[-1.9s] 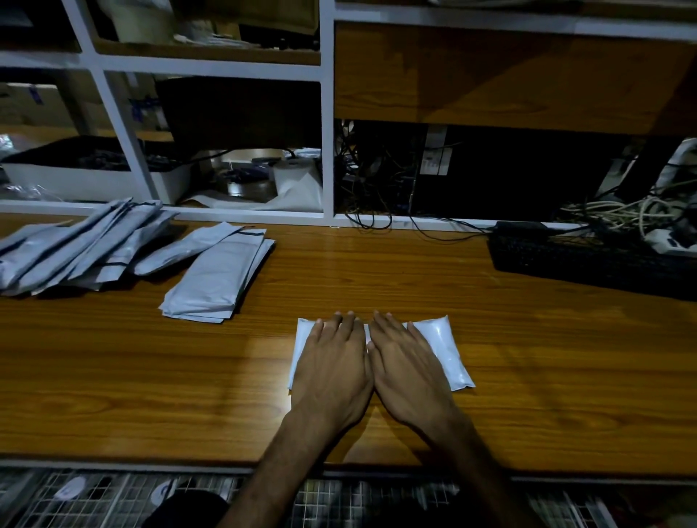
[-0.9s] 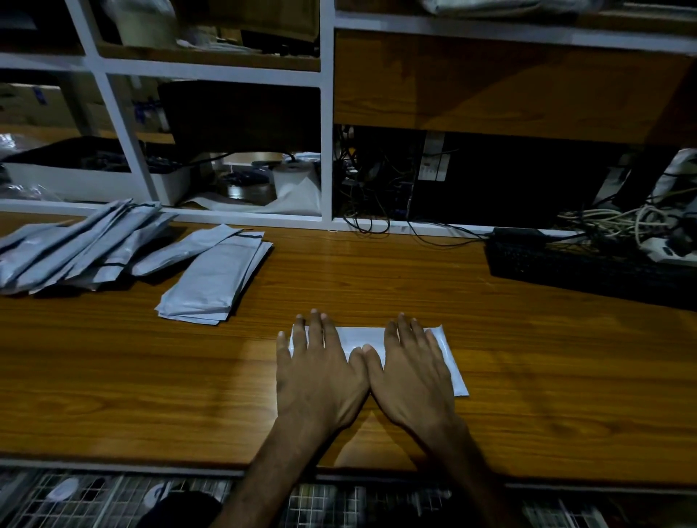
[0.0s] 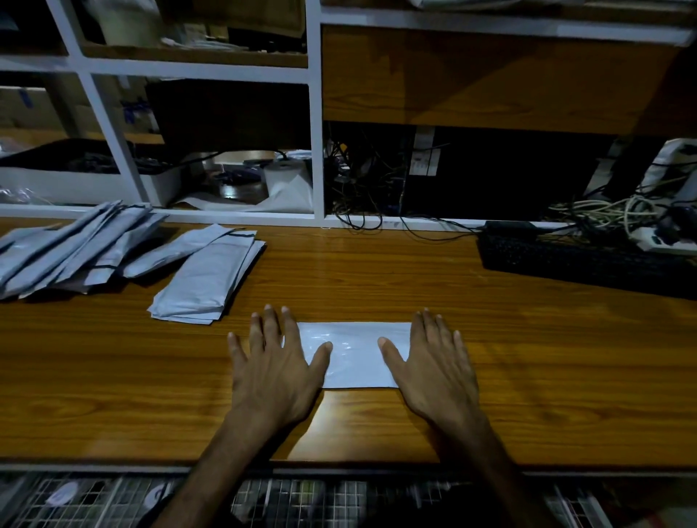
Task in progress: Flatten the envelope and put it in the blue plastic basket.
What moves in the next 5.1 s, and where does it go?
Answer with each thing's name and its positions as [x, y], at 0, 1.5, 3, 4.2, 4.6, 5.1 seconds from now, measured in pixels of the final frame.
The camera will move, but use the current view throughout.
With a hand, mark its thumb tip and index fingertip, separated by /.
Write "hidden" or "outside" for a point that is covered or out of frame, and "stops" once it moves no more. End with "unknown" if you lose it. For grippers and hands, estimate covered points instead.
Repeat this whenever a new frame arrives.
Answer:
left hand: [325, 338]/[282, 304] [357, 320]/[347, 299] [317, 322]/[300, 296] [345, 326]/[347, 324] [365, 349]/[357, 324] [345, 348]/[333, 315]
right hand: [384, 336]/[420, 307] [363, 315]/[361, 313] [420, 322]/[422, 306] [393, 321]/[389, 321] [371, 346]/[370, 321] [399, 342]/[401, 315]

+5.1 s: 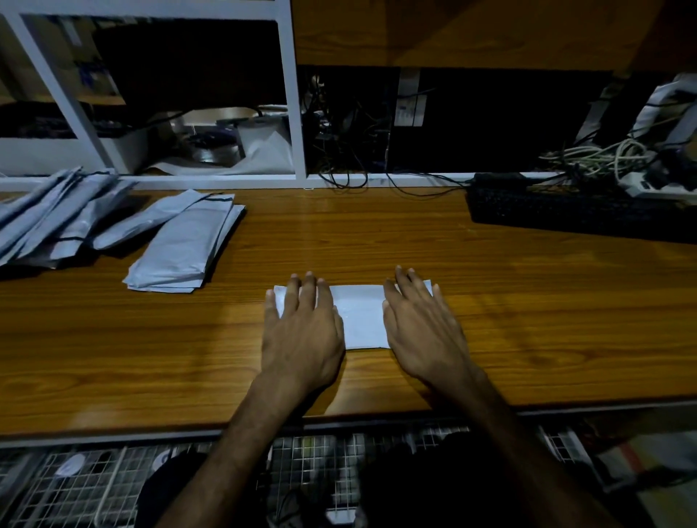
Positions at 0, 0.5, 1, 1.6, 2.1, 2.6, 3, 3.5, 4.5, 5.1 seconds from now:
white plastic envelope: [359, 317] [357, 316] [356, 316] [358, 317] [355, 317] [433, 334] outside outside outside outside
left hand: [333, 307]/[320, 276] [303, 308]/[293, 273] [278, 311]/[269, 278] [323, 307]/[292, 266] [300, 313]/[297, 280] [366, 306]/[372, 280] outside outside outside outside
right hand: [388, 299]/[390, 272] [412, 299]/[413, 274] [434, 302]/[436, 274] [399, 315]/[431, 261] [406, 312]/[444, 255] [511, 351]/[516, 338] outside outside outside outside

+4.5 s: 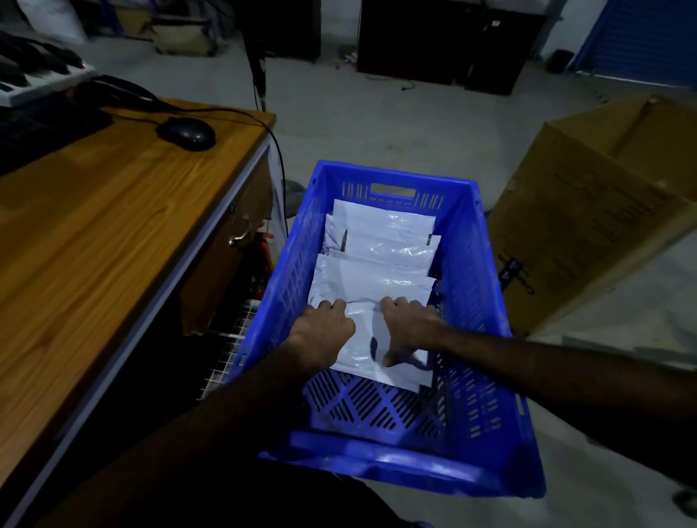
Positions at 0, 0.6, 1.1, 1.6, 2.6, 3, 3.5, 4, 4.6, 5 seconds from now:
white plastic envelope: [368, 332] [373, 306] [371, 303] [374, 308] [371, 302] [343, 304] [343, 304] hidden hidden hidden
left hand: [325, 336]/[337, 326] [351, 348]/[355, 323] [356, 368]/[360, 333] [349, 351]/[353, 311] [360, 361]/[349, 331] [279, 362]/[276, 319] unknown
right hand: [384, 369]/[388, 310] [394, 312]/[403, 285] [403, 338]/[383, 287] [404, 365]/[390, 320] [384, 350]/[389, 318] [326, 315]/[313, 305] unknown

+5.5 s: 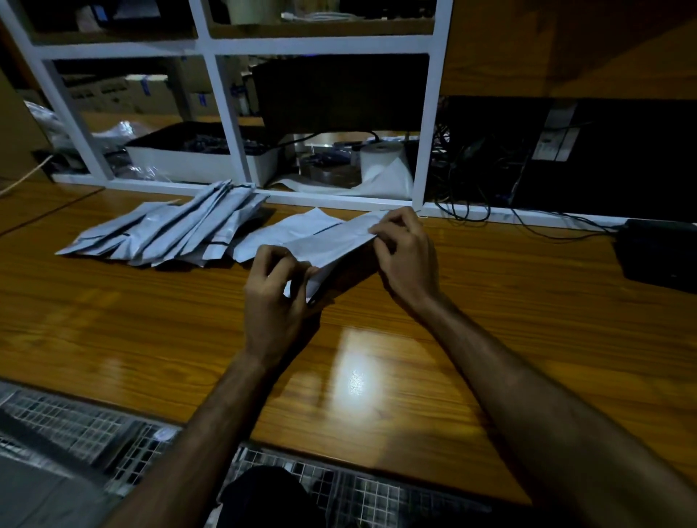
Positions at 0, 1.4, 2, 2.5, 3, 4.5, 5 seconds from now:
white plastic envelope with black strip: [335, 242] [491, 377] [486, 376] stops
left hand: [315, 268]/[304, 274] [451, 374]/[439, 352] [485, 366]/[475, 335] [487, 366]/[463, 325] [478, 363]/[437, 319] [403, 351]/[397, 306] [381, 354]/[377, 314]
right hand: [380, 238]/[374, 232] [552, 363]/[541, 352] [488, 369]/[472, 329] [488, 361]/[488, 332] [486, 357]/[508, 329] [556, 367]/[560, 331] [582, 383]/[570, 337]

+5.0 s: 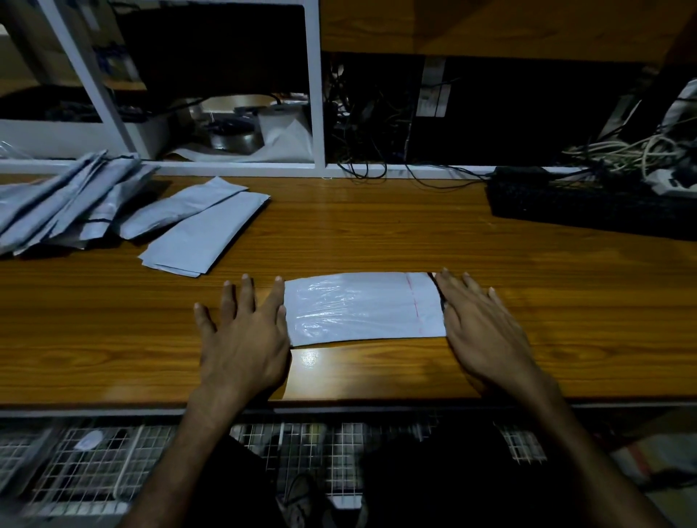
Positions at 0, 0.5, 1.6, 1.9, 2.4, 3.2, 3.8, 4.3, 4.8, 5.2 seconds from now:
white plastic envelope with black strip: [370, 307] [372, 308] [375, 309] [375, 309] [374, 310] [380, 311] [386, 314] stops
left hand: [281, 305]/[276, 270] [310, 280]/[303, 261] [341, 283]/[328, 257] [329, 281]/[317, 256] [312, 282]/[303, 253] [276, 300]/[268, 277] [388, 321]/[389, 282] [373, 320]/[363, 285] [341, 320]/[336, 282] [326, 323]/[320, 283]
right hand: [449, 301]/[441, 266] [425, 273]/[418, 262] [398, 271]/[397, 259] [411, 270]/[410, 258] [425, 270]/[423, 257] [474, 281]/[473, 271] [399, 314]/[391, 279] [412, 318]/[413, 283] [433, 316]/[433, 278] [459, 315]/[459, 280]

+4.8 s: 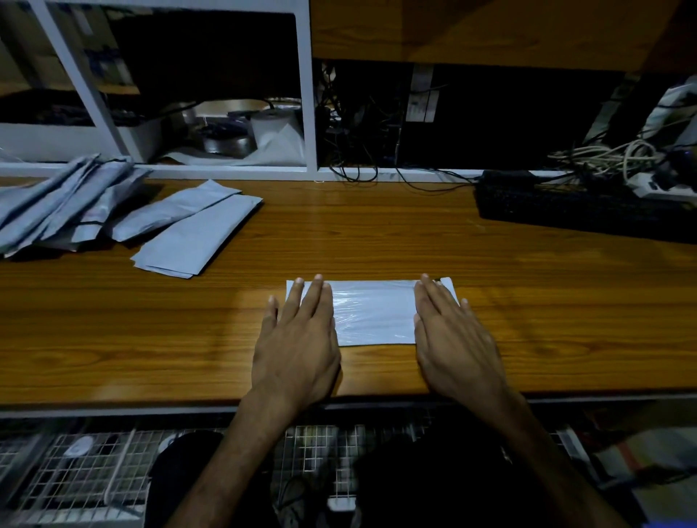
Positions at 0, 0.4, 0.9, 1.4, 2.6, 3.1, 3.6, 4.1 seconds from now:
left hand: [331, 318]/[327, 283] [317, 322]/[311, 283] [279, 336]/[279, 298] [361, 309]/[370, 278] [331, 324]/[327, 285] [306, 337]/[301, 292] [266, 336]/[277, 298] [306, 297]/[305, 276]
right hand: [421, 314]/[421, 278] [446, 314]/[447, 279] [471, 318]/[474, 284] [381, 314]/[369, 280] [421, 314]/[419, 277] [441, 316]/[442, 278] [473, 315]/[475, 284] [403, 319]/[413, 279]

